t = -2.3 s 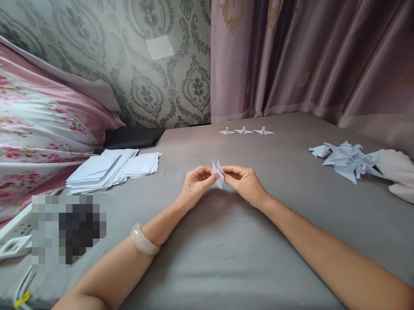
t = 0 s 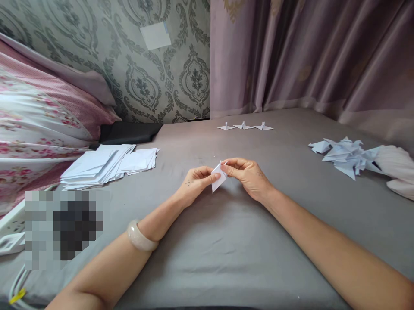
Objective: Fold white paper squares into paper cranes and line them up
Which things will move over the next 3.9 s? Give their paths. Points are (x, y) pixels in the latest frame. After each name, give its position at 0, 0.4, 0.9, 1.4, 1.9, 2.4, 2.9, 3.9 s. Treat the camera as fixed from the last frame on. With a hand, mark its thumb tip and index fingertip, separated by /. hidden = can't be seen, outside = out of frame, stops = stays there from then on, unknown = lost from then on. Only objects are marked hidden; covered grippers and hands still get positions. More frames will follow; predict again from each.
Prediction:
left hand: (221, 175)/(221, 177) (222, 176)/(221, 179) (220, 171)/(219, 178) (215, 169)/(215, 170) (213, 177)/(216, 178) (211, 181)/(216, 179) (214, 176)/(213, 180) (214, 178)/(212, 178)
right hand: (222, 167)/(222, 165) (221, 168)/(222, 166) (218, 168)/(218, 169) (219, 170)/(224, 168) (224, 175)/(219, 175) (224, 180)/(221, 182) (223, 175)/(224, 181) (223, 177)/(226, 181)

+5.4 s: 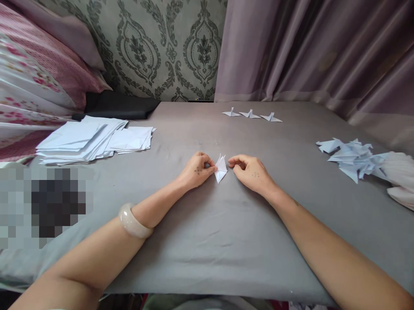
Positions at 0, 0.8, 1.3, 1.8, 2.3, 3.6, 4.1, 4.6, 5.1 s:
white paper crane: (221, 169) (221, 158) (221, 160) (219, 165) stops
left hand: (216, 168)/(214, 169) (224, 163)/(221, 155) (217, 161)/(219, 162) (215, 170)/(216, 173) (215, 167)/(212, 173) (215, 169)/(209, 171) (214, 172)/(217, 174) (210, 176)/(208, 182) (202, 166)/(212, 169)
right hand: (236, 167)/(228, 162) (226, 163)/(230, 162) (227, 161)/(225, 158) (226, 172)/(223, 174) (224, 167)/(225, 172) (224, 168)/(228, 174) (231, 170)/(220, 169) (229, 175)/(221, 175) (226, 168)/(223, 163)

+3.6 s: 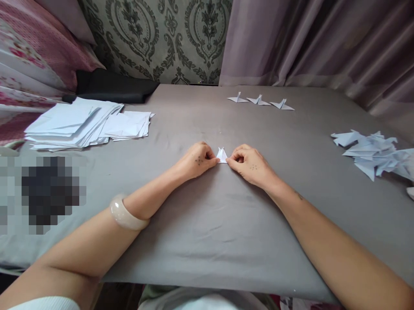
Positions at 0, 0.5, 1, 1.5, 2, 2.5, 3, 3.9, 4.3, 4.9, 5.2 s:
left hand: (218, 160)/(212, 163) (218, 164)/(221, 166) (213, 169)/(210, 175) (205, 158)/(215, 161) (205, 159)/(215, 159) (213, 166)/(220, 161) (220, 166)/(221, 165) (220, 155)/(215, 159) (207, 156)/(215, 146) (205, 151)/(211, 142) (209, 153)/(214, 144)
right hand: (228, 160)/(232, 167) (236, 162)/(224, 160) (233, 167)/(225, 167) (230, 160)/(228, 155) (233, 168)/(221, 167) (227, 168)/(229, 158) (225, 167)/(224, 166) (226, 157)/(227, 161) (238, 158)/(230, 149) (239, 155)/(233, 147) (234, 155)/(231, 149)

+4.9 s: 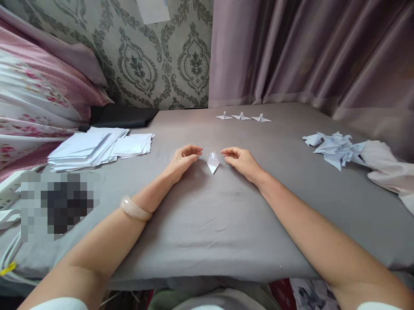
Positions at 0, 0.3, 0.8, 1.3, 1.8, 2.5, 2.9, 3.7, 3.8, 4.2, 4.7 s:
left hand: (197, 158)/(203, 151) (201, 159)/(205, 152) (218, 163)/(215, 161) (216, 159)/(216, 162) (216, 158)/(217, 163) (215, 157)/(218, 160) (215, 157)/(218, 160) (216, 157)/(218, 161) (216, 157)/(217, 161) (217, 157)/(218, 161) (214, 153)/(216, 156)
right hand: (226, 159)/(221, 154) (222, 160)/(220, 156) (219, 163)/(218, 165) (222, 160)/(219, 159) (211, 153)/(216, 159) (214, 157)/(217, 159) (215, 157)/(220, 158) (219, 158)/(227, 155) (219, 158)/(227, 156) (220, 157)/(226, 156) (220, 154)/(226, 155)

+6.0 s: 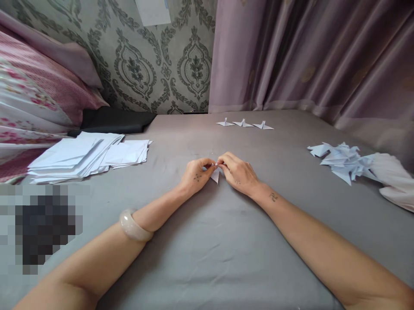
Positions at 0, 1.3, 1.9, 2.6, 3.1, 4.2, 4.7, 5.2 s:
left hand: (215, 166)/(216, 167) (209, 166)/(210, 163) (200, 167)/(205, 161) (213, 171)/(214, 169) (212, 172)/(212, 173) (209, 171)/(215, 171) (212, 171)/(215, 171) (213, 169)/(216, 171)
right hand: (221, 165)/(218, 166) (211, 178)/(217, 174) (218, 169)/(219, 169) (218, 170)/(216, 171) (218, 172)/(216, 172) (210, 165)/(215, 172) (210, 168)/(217, 173) (214, 169)/(220, 172)

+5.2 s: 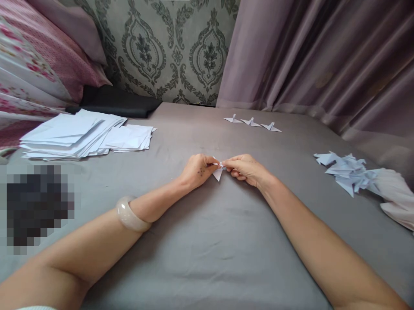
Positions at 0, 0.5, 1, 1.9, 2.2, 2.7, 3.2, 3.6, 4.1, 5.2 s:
white paper crane: (219, 170) (221, 171) (222, 171) (222, 169) (222, 169) (220, 165) (214, 120) (222, 113) (221, 114) (216, 115)
left hand: (219, 165)/(221, 167) (219, 166)/(222, 168) (219, 166)/(222, 168) (217, 164)/(222, 166) (219, 168)/(216, 166) (210, 164)/(208, 167) (206, 124)/(204, 125) (216, 117)/(212, 118) (216, 119)/(212, 120) (83, 131)/(78, 117)
right hand: (220, 165)/(226, 168) (223, 166)/(232, 167) (224, 168)/(232, 168) (223, 166)/(222, 167) (225, 163)/(221, 163) (230, 165)/(223, 163) stops

